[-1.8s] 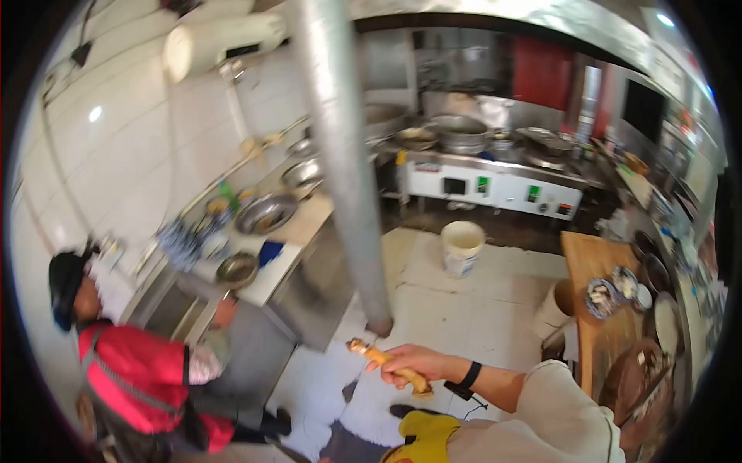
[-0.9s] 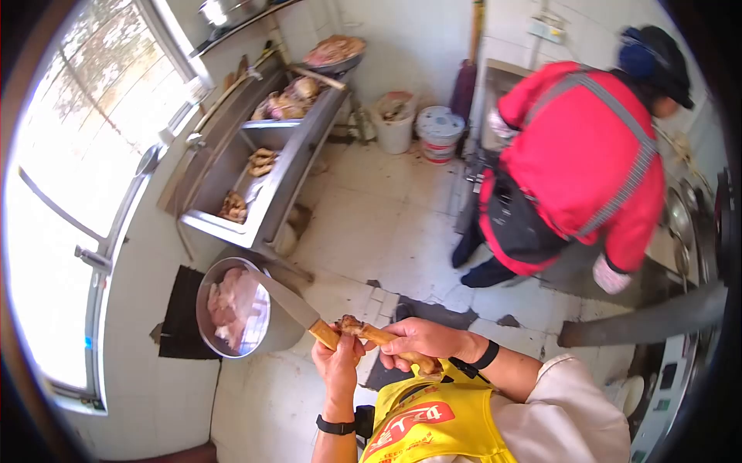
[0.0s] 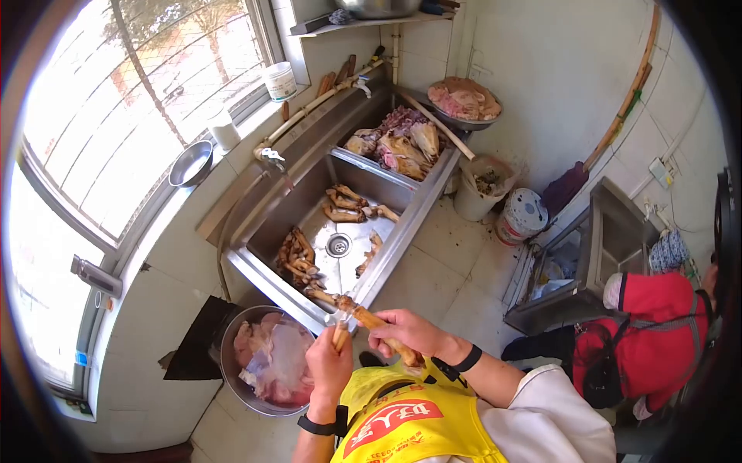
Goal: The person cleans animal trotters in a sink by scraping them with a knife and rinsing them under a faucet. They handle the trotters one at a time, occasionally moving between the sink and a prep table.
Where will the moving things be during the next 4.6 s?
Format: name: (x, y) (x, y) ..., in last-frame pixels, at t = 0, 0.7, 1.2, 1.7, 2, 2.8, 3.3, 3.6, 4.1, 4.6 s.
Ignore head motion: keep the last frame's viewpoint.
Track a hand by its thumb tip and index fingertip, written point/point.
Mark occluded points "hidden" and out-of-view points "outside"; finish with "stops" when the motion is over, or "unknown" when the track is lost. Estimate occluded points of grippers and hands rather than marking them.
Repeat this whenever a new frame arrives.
browned animal trotter: (380, 330) (349, 227) (337, 216) (322, 224) (305, 220) (303, 216) (307, 213) (307, 218) (283, 238) (272, 242)
wooden-handled knife: (343, 322) (328, 238) (319, 233) (304, 222) (271, 231) (252, 223) (249, 217) (258, 228) (245, 251) (260, 253)
left hand: (344, 334)/(339, 333) (331, 261)/(324, 254) (328, 248)/(321, 246) (311, 252)/(305, 249) (295, 231)/(293, 231) (283, 221)/(285, 226) (279, 217)/(279, 216) (284, 230)/(284, 231) (270, 254)/(272, 254) (270, 256)/(273, 254)
right hand: (373, 332)/(361, 330) (340, 231)/(339, 238) (332, 218)/(329, 223) (323, 232)/(314, 222) (313, 225)/(304, 211) (305, 219)/(295, 208) (303, 206)/(297, 220) (303, 211)/(298, 226) (278, 231)/(280, 242) (269, 235)/(274, 244)

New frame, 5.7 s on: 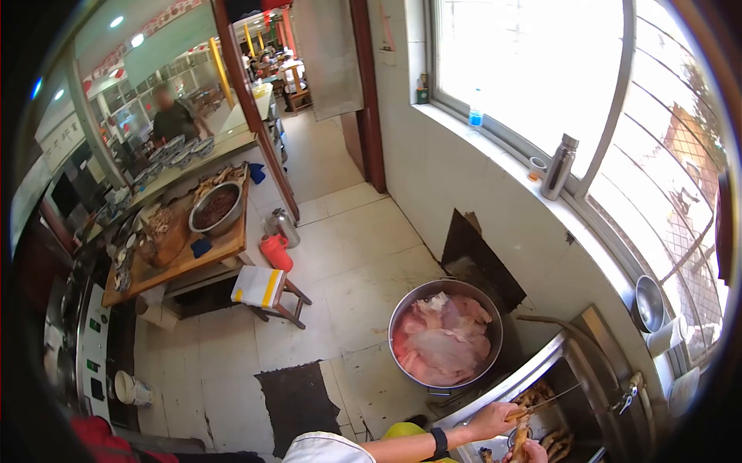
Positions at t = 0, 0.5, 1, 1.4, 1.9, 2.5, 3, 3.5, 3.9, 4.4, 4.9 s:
browned animal trotter: (521, 440) (441, 437) (326, 360) (271, 308) (283, 217) (294, 155) (304, 125) (299, 107) (294, 104) (278, 106) (276, 114)
wooden-handled knife: (538, 405) (434, 399) (305, 326) (247, 279) (279, 212) (289, 156) (297, 126) (291, 104) (286, 98) (269, 103) (267, 113)
left hand: (517, 419)/(515, 414) (421, 417)/(421, 404) unknown
right hand: (532, 441)/(520, 447) (448, 431)/(439, 439) unknown

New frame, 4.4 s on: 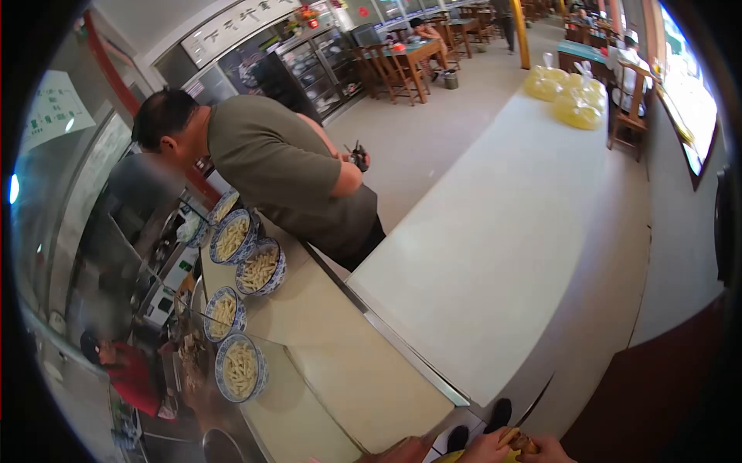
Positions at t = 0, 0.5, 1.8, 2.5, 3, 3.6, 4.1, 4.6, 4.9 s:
browned animal trotter: (527, 448) (514, 427) (518, 435) hidden hidden outside outside hidden hidden
wooden-handled knife: (527, 412) (509, 390) (516, 402) hidden hidden outside hidden hidden hidden
left hand: (515, 446)/(522, 441) (503, 426)/(502, 415) (504, 431)/(508, 420) unknown
right hand: (521, 456)/(519, 452) (518, 437)/(515, 431) (519, 444)/(518, 440) unknown

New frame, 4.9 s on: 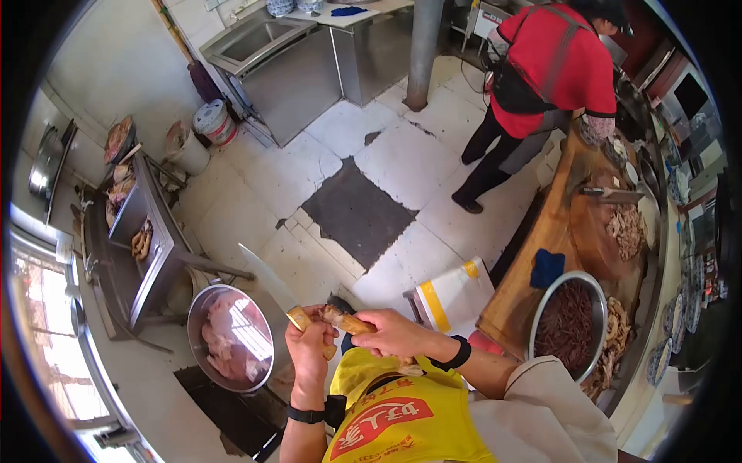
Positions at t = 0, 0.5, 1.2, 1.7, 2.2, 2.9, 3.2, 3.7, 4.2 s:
browned animal trotter: (359, 328) (246, 182) (197, 110) (150, 122) (125, 146) (101, 201) (99, 219) (100, 231) (98, 231)
wooden-handled knife: (279, 291) (209, 165) (198, 124) (158, 131) (131, 155) (95, 215) (94, 237) (101, 254) (99, 253)
left hand: (321, 323)/(323, 308) (223, 185)/(225, 179) (193, 137)/(189, 134) (156, 147)/(152, 146) (134, 164)/(131, 165) (99, 202)/(102, 205) (97, 222)/(101, 221) (101, 238)/(102, 234) (99, 238)/(99, 233)
right hand: (353, 341)/(355, 337) (242, 190)/(241, 182) (198, 113)/(194, 110) (154, 124)/(147, 119) (130, 144)/(123, 145) (104, 195)/(99, 202) (102, 210)/(96, 219) (101, 224)/(96, 235) (100, 224)/(95, 235)

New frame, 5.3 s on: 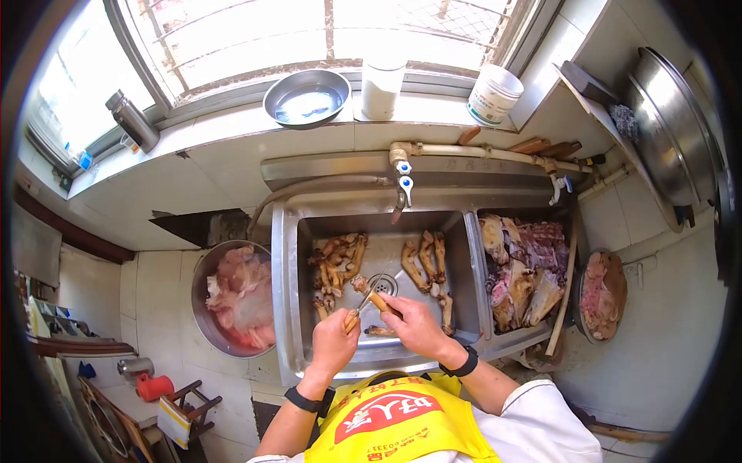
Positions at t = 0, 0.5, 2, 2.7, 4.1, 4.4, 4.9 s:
browned animal trotter: (378, 301) (379, 307) (376, 317) (390, 332) (523, 339) (501, 353) (469, 368)
wooden-handled knife: (361, 306) (371, 301) (344, 279) (340, 281) (463, 317) (440, 332) (409, 315)
left hand: (359, 320)/(350, 324) (358, 326)/(351, 326) (365, 308)/(366, 310) (348, 307)/(345, 314) (472, 349)/(473, 339) (462, 352)/(459, 337) (442, 344)/(440, 319)
right hand: (385, 315)/(383, 295) (382, 320)/(379, 299) (379, 331)/(379, 308) (397, 349)/(396, 325) (538, 344)/(538, 325) (514, 365)/(510, 348) (485, 377)/(459, 356)

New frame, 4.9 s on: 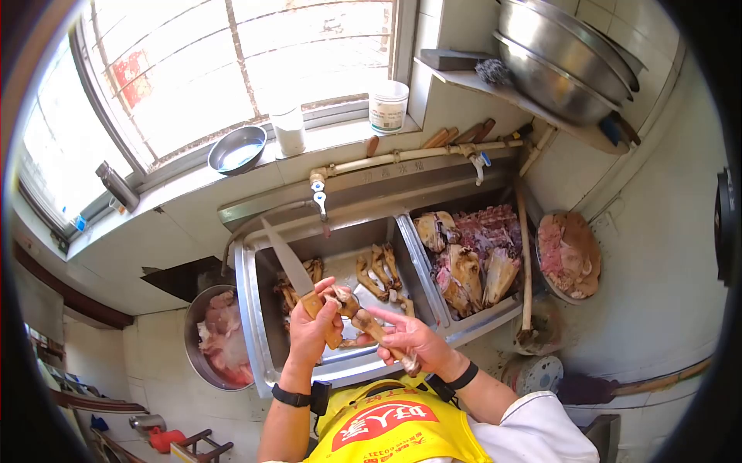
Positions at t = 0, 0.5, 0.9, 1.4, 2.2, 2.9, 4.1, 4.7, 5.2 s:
browned animal trotter: (371, 326) (343, 299) (337, 289) (349, 293) (345, 276) (340, 293) (347, 305) (350, 306) (353, 293)
wooden-handled knife: (298, 278) (310, 279) (310, 281) (330, 275) (296, 287) (310, 299) (324, 284) (326, 286) (317, 294)
left hand: (331, 300)/(331, 283) (310, 306)/(315, 317) (315, 301)/(327, 313) (336, 305)/(324, 311) (299, 313)/(305, 326) (315, 313)/(324, 326) (326, 315)/(316, 319) (324, 312)/(312, 314) (325, 300)/(329, 314)
right hand: (388, 333)/(365, 319) (343, 305)/(337, 302) (331, 297)/(333, 303) (344, 302)/(349, 309) (347, 288)/(347, 279) (340, 305)/(343, 294) (357, 309)/(353, 304) (360, 307)/(356, 303) (357, 298)/(358, 290)

